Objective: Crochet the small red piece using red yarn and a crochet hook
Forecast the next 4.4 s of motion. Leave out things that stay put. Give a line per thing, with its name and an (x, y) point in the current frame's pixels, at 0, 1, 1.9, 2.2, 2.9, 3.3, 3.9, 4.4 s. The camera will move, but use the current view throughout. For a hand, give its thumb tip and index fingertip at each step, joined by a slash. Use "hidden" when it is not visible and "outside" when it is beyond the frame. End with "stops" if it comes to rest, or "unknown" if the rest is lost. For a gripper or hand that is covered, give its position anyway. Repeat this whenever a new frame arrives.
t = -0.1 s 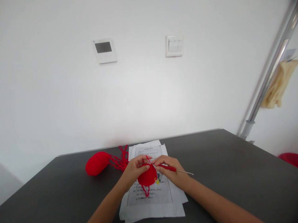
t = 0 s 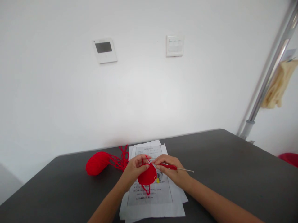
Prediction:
red-handled crochet hook: (170, 167) (172, 167) (170, 177) (169, 182) (167, 171) (169, 164) (169, 174) (166, 155)
small red crochet piece: (147, 175) (147, 178) (151, 178) (153, 175) (149, 172) (147, 174) (148, 178) (148, 159)
left hand: (152, 166)/(151, 159) (150, 168)/(150, 161) (153, 166)/(152, 156) (154, 164)/(153, 156) (148, 164)/(150, 156) (147, 165)/(149, 161) (151, 170)/(151, 167) (153, 155)/(154, 147)
right hand: (157, 166)/(155, 167) (159, 168)/(156, 170) (158, 173)/(154, 174) (157, 171)/(153, 171) (157, 168)/(155, 169) (157, 165)/(157, 167) (158, 173)/(152, 173) (156, 153)/(154, 154)

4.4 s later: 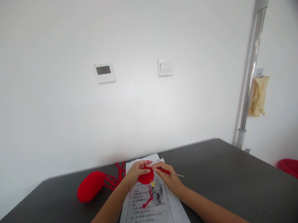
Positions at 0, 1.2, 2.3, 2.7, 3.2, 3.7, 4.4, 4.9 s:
red-handled crochet hook: (165, 171) (163, 174) (161, 179) (159, 181) (162, 174) (163, 173) stops
small red crochet piece: (146, 177) (148, 183) (143, 185) (141, 183) (140, 182) (138, 184) stops
left hand: (152, 172)/(153, 163) (153, 176)/(152, 163) (148, 180)/(153, 168) (148, 176)/(151, 166) (146, 174)/(148, 166) (145, 177)/(148, 170) (144, 180)/(148, 174) (144, 180)/(144, 177)
right hand: (155, 169)/(152, 171) (154, 172)/(151, 173) (151, 178)/(149, 177) (151, 179)/(146, 176) (153, 174)/(150, 173) stops

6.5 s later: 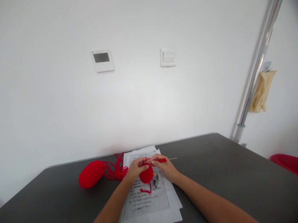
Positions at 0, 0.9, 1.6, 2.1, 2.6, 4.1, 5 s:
red-handled crochet hook: (161, 160) (160, 163) (160, 166) (160, 165) (160, 163) (164, 160) (160, 167)
right hand: (152, 162)/(150, 162) (151, 163)/(151, 163) (151, 165)/(149, 165) (151, 165)/(149, 165) (151, 163)/(150, 164) (153, 162)/(153, 164) (152, 167)/(150, 170)

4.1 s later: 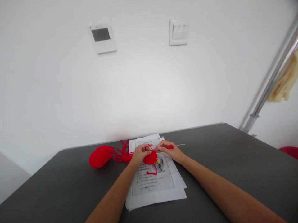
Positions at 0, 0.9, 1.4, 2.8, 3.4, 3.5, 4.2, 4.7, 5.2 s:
red-handled crochet hook: (169, 147) (165, 153) (165, 155) (165, 150) (166, 150) (166, 151) (167, 147) (166, 154) (161, 160)
left hand: (152, 151)/(153, 146) (151, 152)/(153, 146) (153, 150)/(152, 143) (150, 152)/(151, 147) (151, 156)/(152, 152) (152, 156)/(152, 152) (153, 150)/(152, 142) (154, 152)/(153, 140) (155, 146)/(150, 137)
right hand: (158, 148)/(158, 150) (156, 152)/(154, 155) (156, 153)/(154, 153) (157, 151)/(156, 153) (155, 151)/(155, 152) (155, 152)/(154, 153) (156, 147)/(155, 149) (155, 153)/(153, 153) (154, 152)/(151, 151)

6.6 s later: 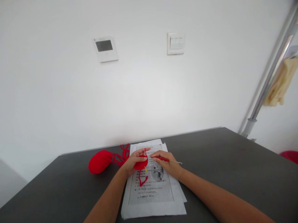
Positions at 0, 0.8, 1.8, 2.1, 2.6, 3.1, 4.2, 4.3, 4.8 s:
small red crochet piece: (141, 164) (138, 165) (140, 166) (142, 167) (146, 164) (147, 164) (148, 165) (148, 166) (150, 164)
left hand: (148, 159)/(150, 148) (144, 162)/(149, 153) (146, 164)/(147, 158) (149, 164)/(148, 157) (151, 160)/(152, 153) (149, 158)/(149, 153) (150, 158)/(151, 153) (151, 159)/(152, 154) (153, 156)/(152, 147)

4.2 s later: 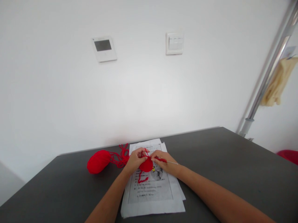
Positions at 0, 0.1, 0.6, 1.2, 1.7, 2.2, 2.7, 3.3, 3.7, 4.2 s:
red-handled crochet hook: (162, 160) (162, 160) (164, 162) (160, 165) (161, 160) (163, 158) (164, 153) (165, 154) (164, 155) (161, 162)
small red crochet piece: (146, 165) (147, 165) (149, 163) (151, 161) (147, 162) (146, 163) (146, 164) (148, 161) (150, 163) (154, 164)
left hand: (149, 158)/(149, 153) (149, 159)/(151, 154) (151, 156)/(150, 147) (152, 153)/(150, 147) (147, 156)/(147, 148) (148, 157)/(149, 151) (150, 160)/(150, 154) (148, 155)/(149, 151) (153, 158)/(151, 144) (154, 155)/(150, 144)
right hand: (153, 160)/(151, 161) (153, 159)/(152, 162) (154, 160)/(151, 159) (153, 158)/(151, 158) (153, 159)/(151, 159) (155, 158)/(153, 159) stops

